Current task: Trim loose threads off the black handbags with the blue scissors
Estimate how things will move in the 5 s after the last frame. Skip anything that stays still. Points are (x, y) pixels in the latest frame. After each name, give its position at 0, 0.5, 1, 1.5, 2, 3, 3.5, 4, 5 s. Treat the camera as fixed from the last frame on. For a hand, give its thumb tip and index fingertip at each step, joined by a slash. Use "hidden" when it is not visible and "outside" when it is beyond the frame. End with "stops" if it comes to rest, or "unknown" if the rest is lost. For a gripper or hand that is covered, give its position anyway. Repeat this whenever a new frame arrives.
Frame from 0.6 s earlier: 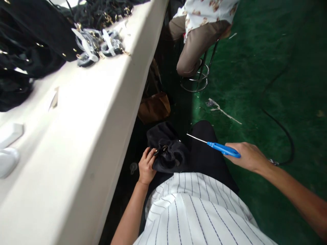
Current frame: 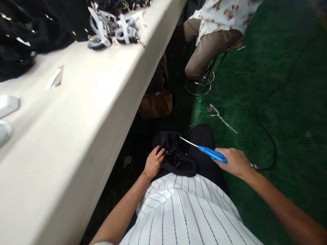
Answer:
black handbag: (173, 153) (173, 154) (176, 154) (175, 152) (174, 153) (161, 119) (160, 136) (160, 141) (160, 141)
blue air blow gun with thin metal nozzle: (209, 152) (190, 143) (185, 143) (201, 146) (210, 156) (219, 153) (203, 156) (199, 163) (205, 153)
left hand: (165, 160)/(165, 155) (165, 158)/(164, 156) (166, 157)/(168, 156) (164, 156)/(166, 156) (161, 157)/(165, 157) (164, 132)/(160, 130) (161, 135)/(160, 136) (159, 137)/(158, 137) (159, 138)/(158, 139)
right hand: (215, 158)/(219, 161) (196, 148)/(199, 151) (191, 148)/(194, 150) (207, 153)/(210, 155) (218, 162)/(221, 165) (222, 159)/(220, 157) (208, 163)/(212, 166) (206, 163)/(210, 166) (209, 158)/(213, 161)

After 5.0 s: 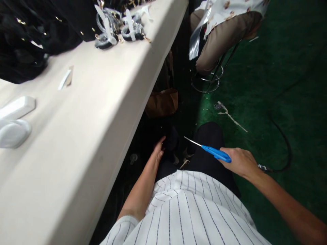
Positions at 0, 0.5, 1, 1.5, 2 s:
black handbag: (167, 140) (171, 137) (176, 135) stops
blue air blow gun with thin metal nozzle: (214, 152) (209, 153) (210, 146) (200, 140) (204, 136)
right hand: (219, 158)/(223, 161) (217, 155)/(220, 157) (217, 150)/(221, 153) (206, 144)/(209, 146) (209, 142)/(211, 143)

